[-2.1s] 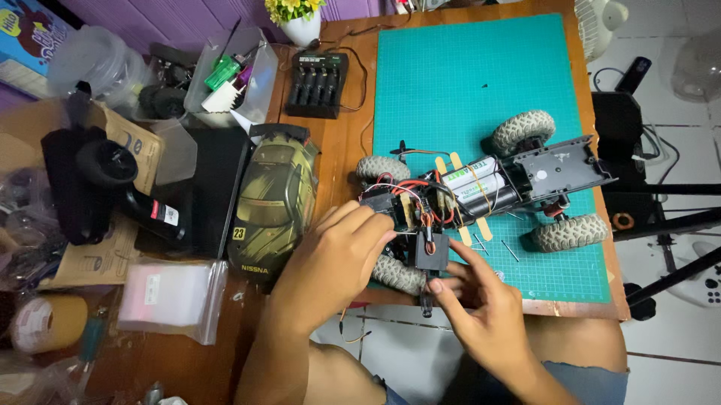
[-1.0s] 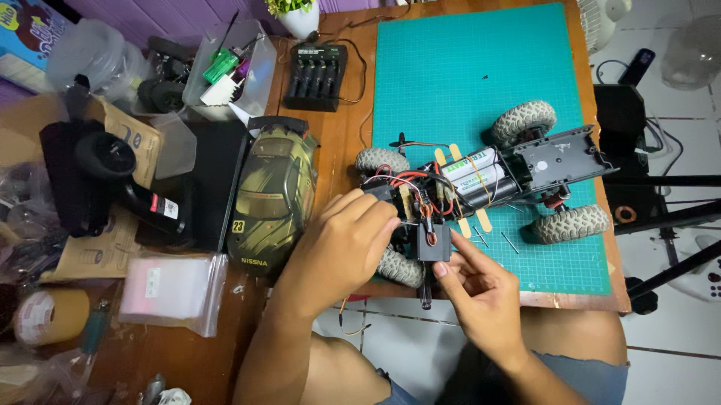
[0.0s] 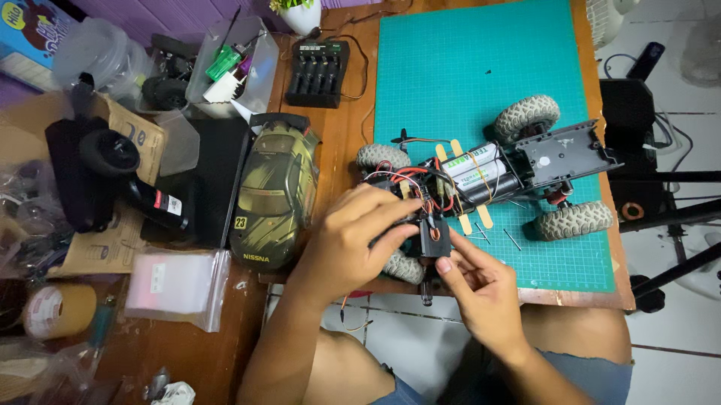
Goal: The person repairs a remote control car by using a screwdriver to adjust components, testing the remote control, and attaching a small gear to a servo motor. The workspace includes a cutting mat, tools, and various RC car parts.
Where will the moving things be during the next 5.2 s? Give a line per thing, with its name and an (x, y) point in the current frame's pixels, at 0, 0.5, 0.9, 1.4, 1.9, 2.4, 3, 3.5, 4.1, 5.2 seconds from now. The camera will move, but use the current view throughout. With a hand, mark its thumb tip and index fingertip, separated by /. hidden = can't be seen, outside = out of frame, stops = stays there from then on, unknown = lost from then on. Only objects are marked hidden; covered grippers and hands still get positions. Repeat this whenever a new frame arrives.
black servo motor with orange wires: (435, 237) (430, 239) (432, 233) (432, 233) (432, 233) (432, 233) (432, 233) (429, 231) (417, 230) (427, 228)
screwdriver with clear and red handle: (427, 287) (427, 287) (427, 287) (427, 287) (427, 287) (427, 287) (427, 287) (427, 287) (427, 287) (382, 343)
long thin silver screw: (513, 239) (513, 239) (513, 239) (511, 251) (509, 266) (507, 283) (425, 239) hidden hidden hidden
left hand: (412, 230)/(414, 206) (401, 236)/(398, 226) (403, 238)/(400, 226) (407, 236)/(400, 223) (405, 238)/(395, 223) (423, 282)/(429, 267) (405, 266)/(402, 252) (376, 250)/(367, 243) (391, 257)/(392, 245) (393, 361)/(394, 344)
right hand: (442, 265)/(445, 227) (439, 272)/(446, 229) (524, 254)/(535, 252) (551, 267)/(563, 273) (555, 273)/(575, 272) (518, 281)/(518, 277) (440, 252)/(438, 249) (431, 261)/(448, 217) (441, 253)/(442, 218) (437, 254)/(432, 214)

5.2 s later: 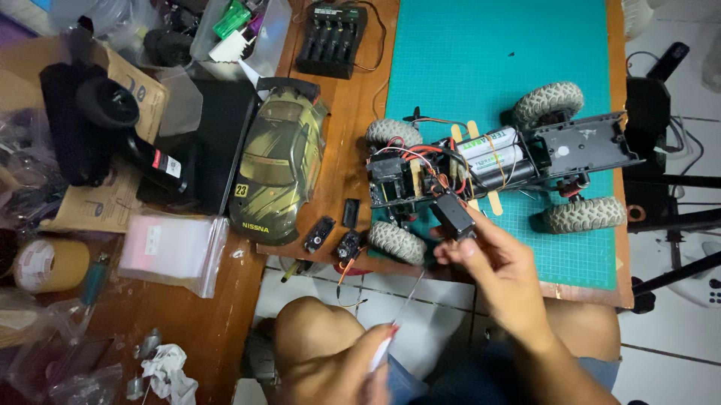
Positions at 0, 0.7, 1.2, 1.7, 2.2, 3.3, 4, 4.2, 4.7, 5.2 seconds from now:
black servo motor with orange wires: (453, 215) (441, 220) (438, 218) (436, 222) (442, 213) (465, 210) stops
screwdriver with clear and red handle: (394, 326) (373, 197) (368, 196) (385, 201) (402, 182) (389, 181) (401, 168) (382, 194) stops
left hand: (403, 344)/(405, 328) (369, 185)/(354, 182) (364, 189)/(350, 183) (383, 204)/(382, 189) (386, 181)/(350, 182) (385, 172)/(366, 163) (416, 158)/(408, 151) (380, 170)/(371, 186) (382, 173)/(363, 183) (376, 176)/(366, 184)
right hand: (460, 243)/(457, 201) (436, 241)/(455, 198) (434, 241)/(451, 199) (432, 247)/(448, 203) (440, 243)/(453, 201) (474, 253)/(484, 202) (462, 240)/(483, 190) (465, 243)/(485, 196) (467, 247)/(478, 200) (468, 245)/(479, 196)

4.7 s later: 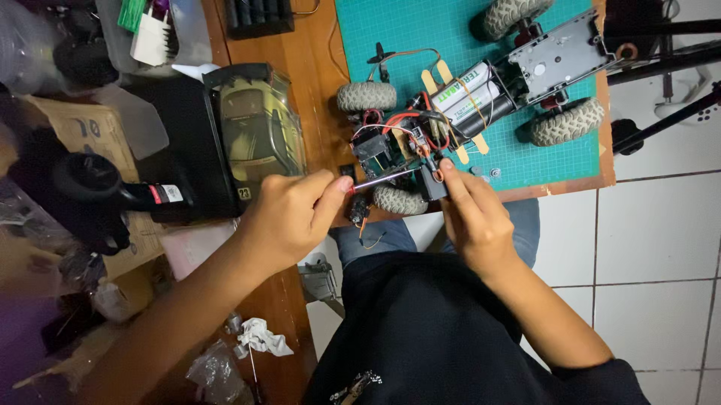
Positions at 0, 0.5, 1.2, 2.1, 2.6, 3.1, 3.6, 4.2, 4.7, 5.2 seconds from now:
screwdriver with clear and red handle: (358, 187) (358, 186) (358, 185) (358, 225) (359, 225) (365, 226) (366, 220) (364, 217) (366, 218) (362, 222)
left hand: (350, 182)/(336, 195) (345, 184)/(339, 191) (355, 194)/(339, 188) (356, 236)/(344, 228) (360, 233)/(346, 228) (363, 242)/(356, 231) (357, 227)/(347, 227) (359, 229)/(346, 217) (361, 224)/(345, 229) (360, 241)/(348, 230)

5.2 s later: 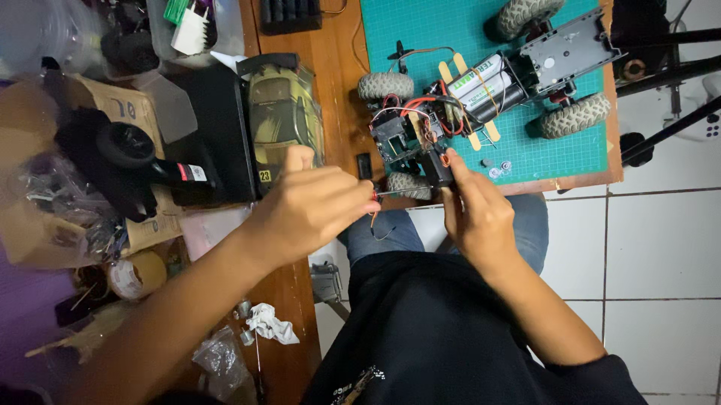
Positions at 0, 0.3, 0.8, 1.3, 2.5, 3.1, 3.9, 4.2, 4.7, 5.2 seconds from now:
black servo motor with orange wires: (436, 166) (437, 166) (437, 165) (438, 164) (439, 166) (443, 166) (463, 156) (449, 167) (441, 162) (432, 182)
screwdriver with clear and red handle: (377, 195) (377, 195) (374, 193) (385, 192) (379, 194) (389, 193) (409, 190) (408, 174) hidden hidden
left hand: (375, 212)/(364, 202) (373, 197)/(354, 198) (380, 213)/(360, 189) (362, 207)/(366, 199) (375, 196)/(361, 202) (388, 208)/(367, 205) (421, 232)/(430, 168) (415, 213)/(405, 187) (327, 140)/(317, 131) (351, 122)/(354, 122)
right hand: (446, 186)/(452, 149) (448, 188)/(453, 150) (447, 186)/(454, 149) (447, 186)/(455, 147) (449, 186)/(457, 151) (450, 189)/(458, 152) (469, 167)/(455, 165) (460, 178)/(443, 176) (462, 173)/(446, 176) (436, 203)/(429, 197)

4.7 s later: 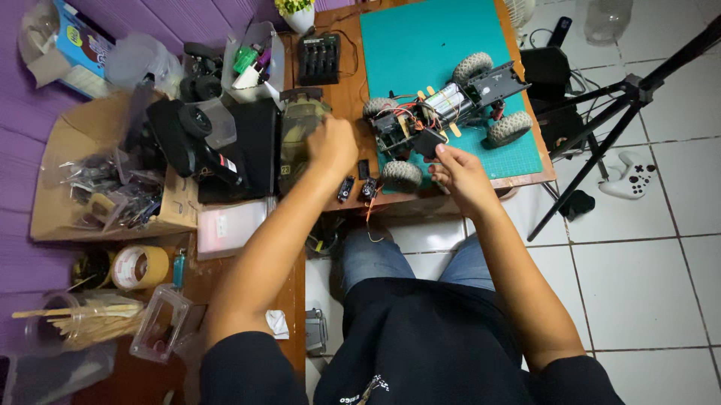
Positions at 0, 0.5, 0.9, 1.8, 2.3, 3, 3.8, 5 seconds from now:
black servo motor with orange wires: (427, 143) (422, 144) (421, 142) (404, 110) (403, 111) (402, 111) (388, 122) (388, 117)
left hand: (343, 139)/(335, 135) (360, 135)/(361, 138) (375, 128)/(366, 130) (401, 124)/(396, 107) (399, 124)/(392, 105) (397, 125)/(393, 106) (382, 140)/(370, 120) (381, 135)/(388, 137)
right hand: (443, 149)/(431, 156) (426, 158)/(420, 161) (420, 157)/(427, 159) (422, 168)/(420, 154) (428, 164)/(427, 152) (429, 160)/(428, 151) (400, 124)/(393, 106) (395, 124)/(382, 103)

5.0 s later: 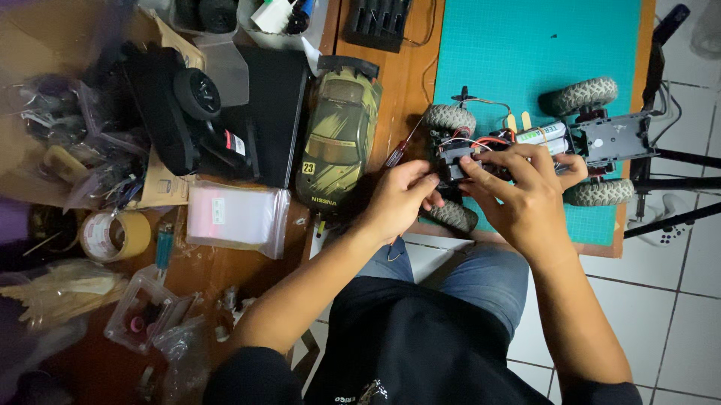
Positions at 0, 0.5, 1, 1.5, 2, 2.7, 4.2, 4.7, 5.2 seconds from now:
left hand: (437, 178)/(443, 182) (440, 175)/(444, 180) (442, 176)/(441, 180) (451, 176)/(444, 181) (445, 179)/(434, 185) (439, 177)/(428, 192) (407, 289)/(403, 262) (405, 273)/(396, 259) (399, 273)/(392, 261)
right hand: (464, 189)/(461, 164) (464, 189)/(459, 166) (465, 192)/(462, 168) (475, 205)/(489, 171) (549, 330)/(565, 316) (521, 380)/(538, 360) (476, 285)/(513, 274) stops

